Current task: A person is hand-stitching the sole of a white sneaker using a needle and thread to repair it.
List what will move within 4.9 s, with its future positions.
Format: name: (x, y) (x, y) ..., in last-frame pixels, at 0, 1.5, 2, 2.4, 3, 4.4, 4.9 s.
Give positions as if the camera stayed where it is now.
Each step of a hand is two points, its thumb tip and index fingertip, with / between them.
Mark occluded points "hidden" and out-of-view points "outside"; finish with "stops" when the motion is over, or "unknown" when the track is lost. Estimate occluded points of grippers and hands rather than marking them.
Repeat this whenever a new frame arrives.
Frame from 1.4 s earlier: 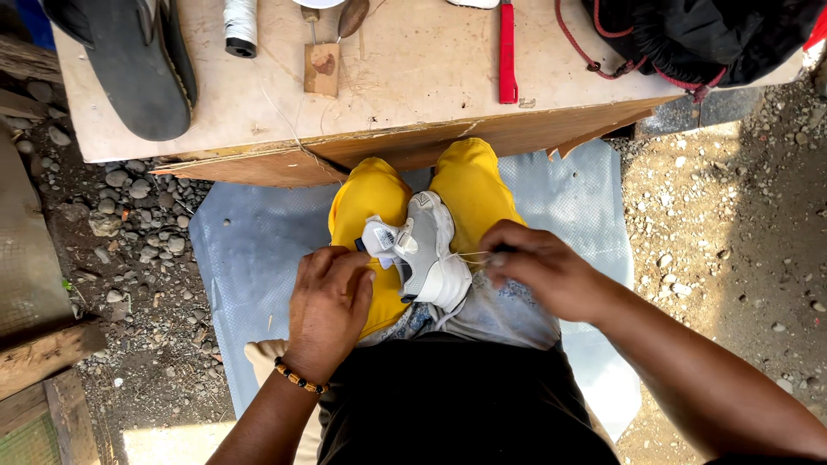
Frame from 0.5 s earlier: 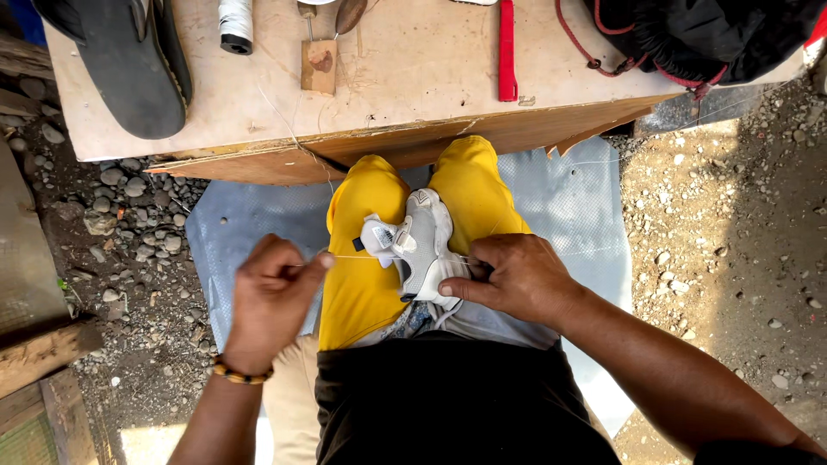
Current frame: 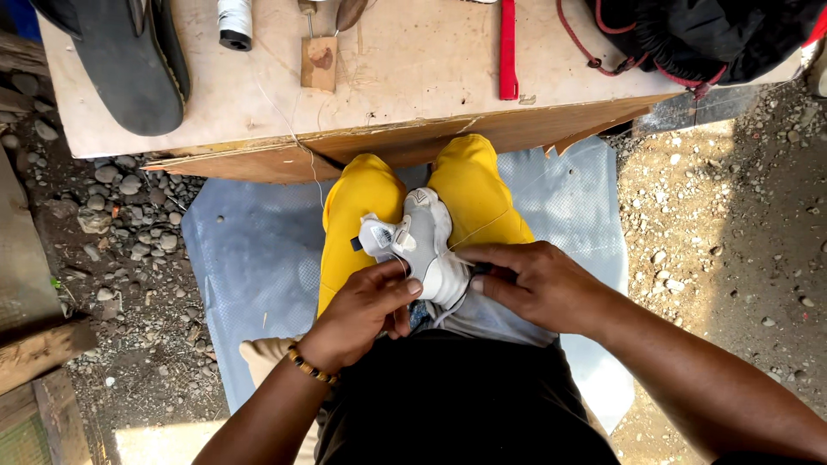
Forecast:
stitching awl with dark red handle: (486, 269) (465, 249) (464, 251) (467, 249) (467, 251) (477, 252) (503, 250)
white stitching thread: (478, 230) (362, 266) (399, 271) (366, 270) (319, 230) (364, 249) (469, 253)
left hand: (419, 285)/(416, 280) (343, 290)/(346, 273) (396, 275)/(415, 260) (326, 290)/(334, 284) (407, 268)/(423, 260) (346, 261)/(346, 246) (361, 262)/(360, 262)
right hand: (478, 275)/(455, 250) (463, 257)/(458, 245) (463, 256)/(461, 247) (463, 257)/(462, 248) (461, 261)/(461, 249) (471, 255)/(460, 245) (501, 260)/(480, 251)

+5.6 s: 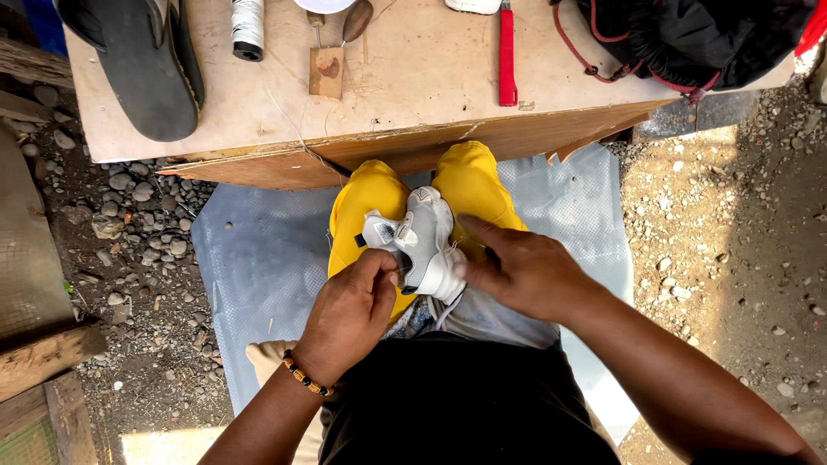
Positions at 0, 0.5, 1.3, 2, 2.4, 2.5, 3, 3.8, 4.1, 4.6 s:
stitching awl with dark red handle: (488, 256) (480, 261) (486, 274) (470, 256) (461, 246) (462, 244) (464, 261) (473, 270) (493, 263) (481, 273)
white stitching thread: (395, 271) (367, 264) (395, 273) (385, 270) (384, 271) (373, 254) (333, 259) (343, 258) (345, 254) (335, 260)
left hand: (393, 275)/(392, 268) (347, 268)/(323, 284) (426, 278)/(423, 285) (422, 283)/(426, 277) (420, 269)/(422, 269) (408, 279)/(406, 269) (372, 308)/(393, 296) (410, 282)/(431, 274) (409, 282)/(421, 271) (279, 258)/(281, 244)
right hand: (463, 267)/(460, 227) (455, 276)/(478, 258) (477, 275)/(455, 257) (457, 287)/(453, 275) (456, 260)/(451, 249) (459, 263)/(453, 251) (466, 275)/(470, 259) (464, 279)/(479, 264) (458, 287)/(472, 252) (456, 292)/(467, 260)

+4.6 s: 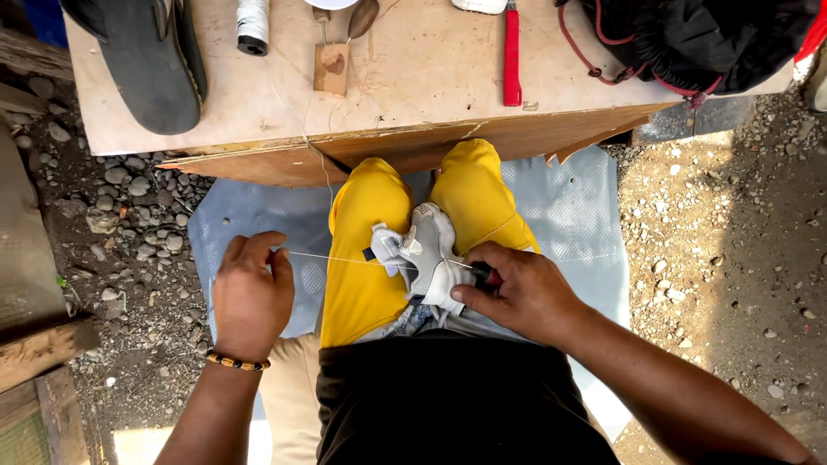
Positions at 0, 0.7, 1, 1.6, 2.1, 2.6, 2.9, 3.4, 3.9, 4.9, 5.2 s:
stitching awl with dark red handle: (482, 274) (495, 265) (483, 263) (526, 279) (536, 270) (484, 279) (493, 273) (493, 285) (485, 275) (470, 257) (471, 263)
white stitching thread: (336, 258) (460, 266) (465, 261) (477, 262) (487, 241) (478, 203) (477, 201) (477, 205) (475, 204) (389, 285) (364, 273)
left hand: (280, 255)/(282, 241) (364, 268)/(363, 267) (363, 271)/(361, 272) (375, 279)/(369, 282) (402, 293)/(402, 286) (366, 278)/(346, 300) (417, 293)/(415, 277) (431, 290)/(424, 295) (433, 295)/(427, 298) (367, 297)/(345, 287) (328, 282)/(330, 278)
right hand: (457, 292)/(468, 260) (480, 266)/(460, 255) (483, 262)/(466, 254) (525, 262)/(504, 263) (528, 267)/(505, 210) (457, 291)/(489, 284) (499, 275)/(474, 262) (488, 287)/(464, 268) (476, 297)/(471, 289) (469, 264)/(465, 253) (474, 267)/(472, 260)

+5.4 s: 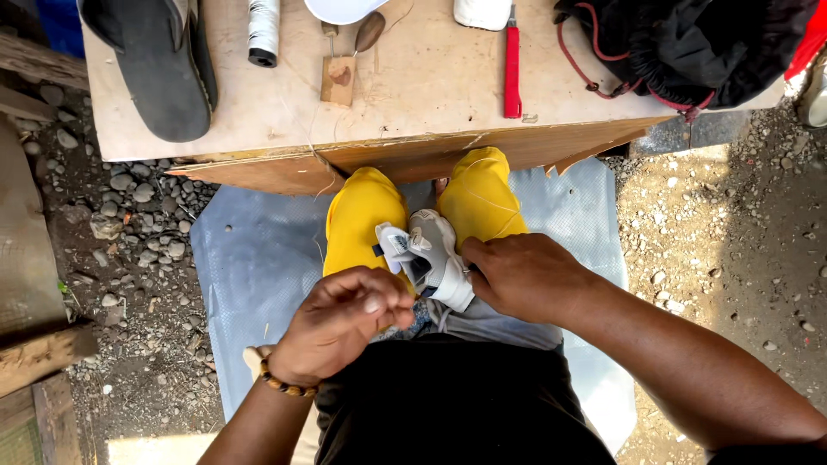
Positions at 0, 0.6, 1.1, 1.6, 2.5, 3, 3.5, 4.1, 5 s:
stitching awl with dark red handle: (470, 267) (472, 273) (491, 273) (497, 273) (480, 262) (485, 268) (485, 274) (484, 280) (496, 298)
white stitching thread: (411, 292) (343, 264) (346, 265) (373, 265) (463, 264) (468, 269) (493, 248) (357, 260) (338, 294)
left hand: (382, 300)/(394, 299) (418, 273)/(438, 267) (418, 278)/(431, 271) (356, 269)/(365, 259) (366, 271)/(368, 268) (365, 272)/(365, 273) (375, 277)/(374, 278) (331, 257)/(306, 278) (428, 290)/(432, 288)
right hand: (474, 273)/(473, 265) (467, 278)/(475, 270) (468, 285)/(505, 268) (497, 281)/(479, 272) (481, 264)/(468, 256) (489, 270)/(475, 260) unknown

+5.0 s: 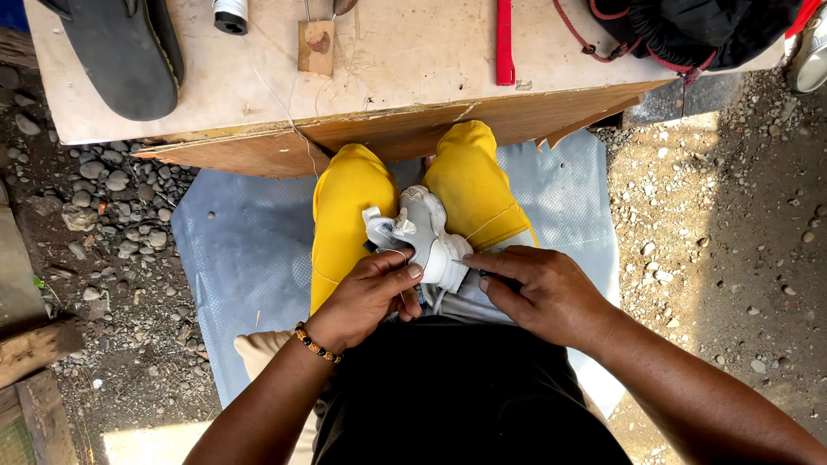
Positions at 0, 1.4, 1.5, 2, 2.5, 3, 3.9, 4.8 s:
stitching awl with dark red handle: (492, 275) (487, 241) (486, 241) (486, 245) (483, 246) (482, 253) (492, 260) (478, 248)
white stitching thread: (328, 278) (335, 239) (344, 241) (339, 235) (411, 281) (341, 241) (351, 253) (461, 251)
left hand: (422, 270)/(426, 268) (354, 298)/(367, 291) (391, 310)/(410, 298) (409, 276)/(409, 260) (383, 318)/(394, 321) (416, 275)/(443, 250) (328, 262)/(341, 245) (359, 260)/(360, 255)
right hand: (485, 278)/(463, 256) (486, 249)/(488, 237) (482, 254)/(494, 238) (477, 258)/(488, 238) (476, 259)/(485, 242) (478, 258)/(481, 246) (465, 277)/(478, 245) (487, 244)/(474, 238)

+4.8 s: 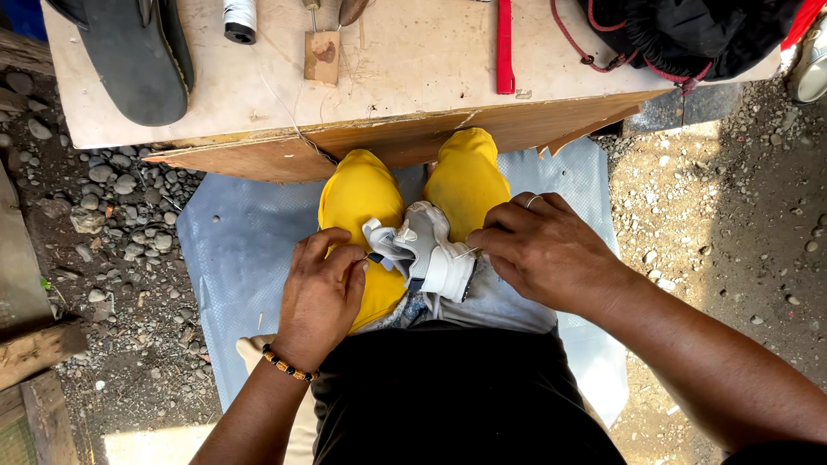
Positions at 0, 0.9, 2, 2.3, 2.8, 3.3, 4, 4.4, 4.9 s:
small white and grey sneaker: (425, 251) (425, 251) (425, 239) (431, 234) (430, 233) (422, 234) (452, 229) (474, 235) (461, 235)
stitching awl with dark red handle: (478, 252) hidden (501, 250) (499, 266) (494, 264) (507, 242) (523, 216) (509, 223) (503, 232)
white stitching thread: (461, 254) (499, 229) (469, 202) (475, 200) (473, 198) (467, 201) (394, 252) (352, 213) (355, 228)
left hand: (360, 263)/(361, 258) (361, 280)/(342, 301) (425, 272)/(431, 257) (433, 256)/(442, 257) (434, 256)/(439, 259) (431, 261)/(436, 252) (368, 270)/(372, 258) (452, 226)/(459, 221) (446, 248)/(458, 240)

